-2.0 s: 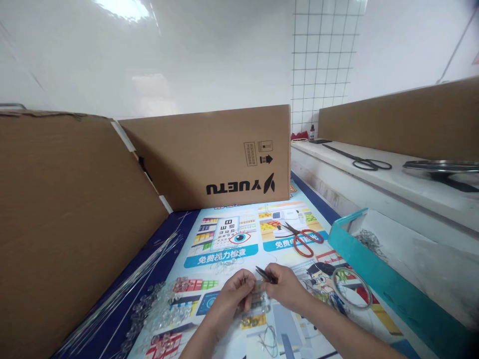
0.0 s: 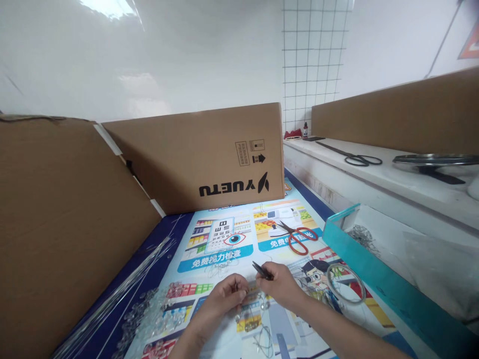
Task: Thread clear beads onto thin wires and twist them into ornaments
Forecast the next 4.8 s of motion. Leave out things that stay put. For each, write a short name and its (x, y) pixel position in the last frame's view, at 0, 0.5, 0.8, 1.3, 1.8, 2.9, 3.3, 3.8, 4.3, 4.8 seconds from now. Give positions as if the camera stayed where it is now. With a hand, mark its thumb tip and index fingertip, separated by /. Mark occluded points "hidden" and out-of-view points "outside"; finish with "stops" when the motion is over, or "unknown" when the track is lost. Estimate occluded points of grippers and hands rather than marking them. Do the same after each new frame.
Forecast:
small black pliers: (263, 271) (261, 272) (262, 272) (264, 272) (265, 270) (261, 274) (260, 275) (264, 285) (261, 283) (262, 279)
left hand: (248, 290)/(247, 291) (247, 293)/(247, 291) (245, 294)/(247, 290) (243, 282)/(247, 286) (244, 292)/(246, 284) (247, 285)/(248, 290) (251, 288)/(251, 294) (247, 283)/(246, 290) (248, 282)/(247, 289) (248, 277)/(243, 286)
right hand: (260, 280)/(260, 282) (260, 281)/(261, 282) (260, 282)/(261, 283) (261, 280)/(261, 282) (262, 280)/(261, 280) (259, 282)/(261, 284) (258, 283)/(262, 286) (268, 299)/(272, 300) (266, 295)/(270, 297) (262, 289)/(267, 293)

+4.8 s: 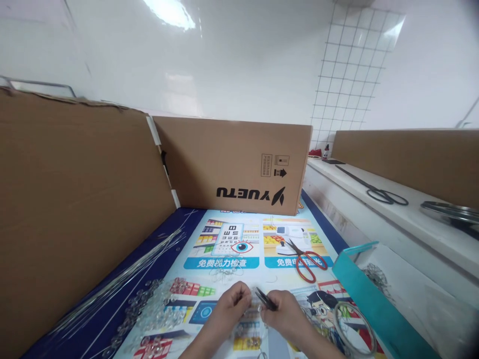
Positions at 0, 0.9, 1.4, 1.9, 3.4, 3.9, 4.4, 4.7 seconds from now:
small black pliers: (266, 300) (267, 299) (267, 301) (268, 299) (280, 282) (276, 290) (271, 307) (269, 309)
left hand: (255, 295)/(247, 303) (252, 293)/(246, 303) (249, 292)/(247, 302) (249, 291)/(248, 300) (251, 291)/(250, 301) (249, 287)/(248, 297) (252, 291)/(250, 302) (253, 294)/(252, 305)
right hand: (266, 311)/(270, 317) (264, 307)/(273, 312) (264, 306)/(274, 312) (264, 305)/(273, 312) (273, 285)/(270, 290) (271, 295)/(276, 302) (282, 312)/(282, 312) (279, 316)/(279, 314)

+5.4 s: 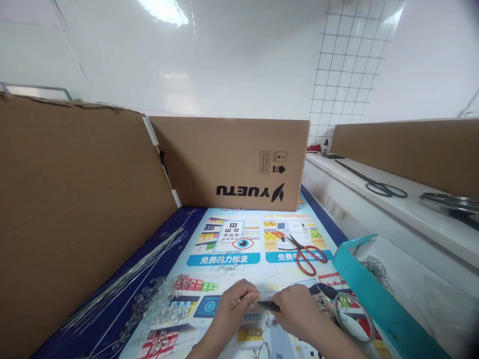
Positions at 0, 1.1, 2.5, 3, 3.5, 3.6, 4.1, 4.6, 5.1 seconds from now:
small black pliers: (269, 305) (271, 299) (276, 282) (280, 277) (280, 279) (277, 289) (275, 296) (266, 312) (263, 315)
left hand: (256, 291)/(256, 302) (251, 286)/(251, 296) (218, 321)/(234, 324) (224, 328)/(241, 328) (242, 325)/(254, 325) (243, 320)/(251, 327) (240, 319)/(247, 329) (243, 318)/(248, 327) (244, 323)/(251, 331)
right hand: (279, 310)/(281, 311) (278, 305)/(281, 309) (274, 285)/(280, 294) (277, 280)/(284, 292) (278, 286)/(283, 294) (278, 297)/(284, 300) (278, 304)/(276, 300) (273, 321)/(267, 319) (271, 321)/(263, 320)

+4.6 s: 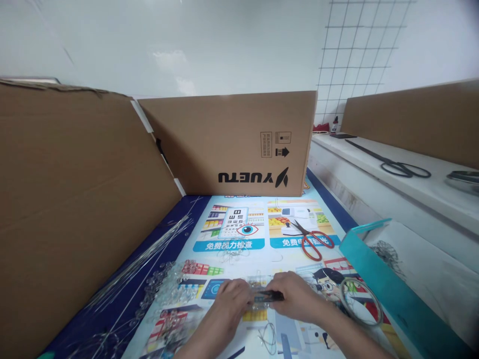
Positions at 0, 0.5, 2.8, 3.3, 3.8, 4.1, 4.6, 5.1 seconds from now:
small black pliers: (270, 296) (267, 299) hidden hidden (322, 309) (293, 299) (303, 296) (294, 322)

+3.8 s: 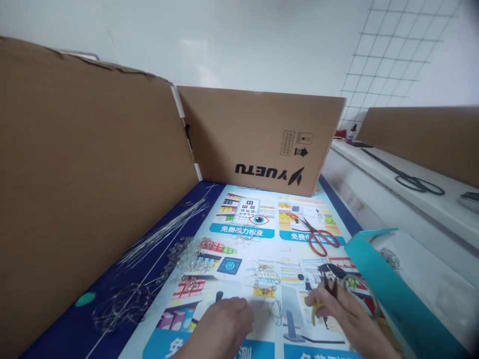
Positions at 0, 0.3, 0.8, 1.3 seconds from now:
small black pliers: (332, 291) (304, 282) (311, 282) (302, 301)
left hand: (247, 324)/(247, 332) (269, 314)/(271, 315) (279, 302)/(271, 310) (277, 317)/(275, 320)
right hand: (320, 285)/(312, 299) (295, 285)/(296, 292) (293, 292)/(295, 298) (292, 309)/(290, 312)

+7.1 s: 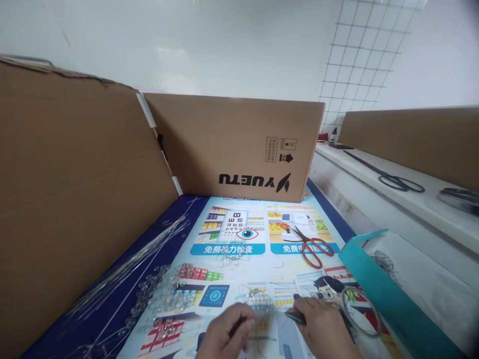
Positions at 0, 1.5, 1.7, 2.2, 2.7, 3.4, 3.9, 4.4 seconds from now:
small black pliers: (296, 316) (280, 283) (280, 283) (276, 290) (279, 287) (278, 289) (277, 294) (275, 290)
clear bead and wire ornament: (258, 301) (258, 299) (258, 301) (262, 314) (263, 314) (256, 313) (266, 313) (259, 309)
left hand: (258, 319)/(257, 329) (254, 281)/(253, 285) (255, 280)/(252, 286) (264, 285)/(260, 293) (264, 286)/(259, 295) (250, 290)/(257, 284) (267, 289)/(263, 301) (258, 278)/(255, 284)
right hand: (303, 316)/(297, 316) (288, 288)/(285, 288) (289, 287)/(285, 287) (289, 293)/(281, 292) (282, 289)/(281, 294) (280, 292)/(282, 297) (285, 297)/(281, 301) (281, 296)/(277, 294)

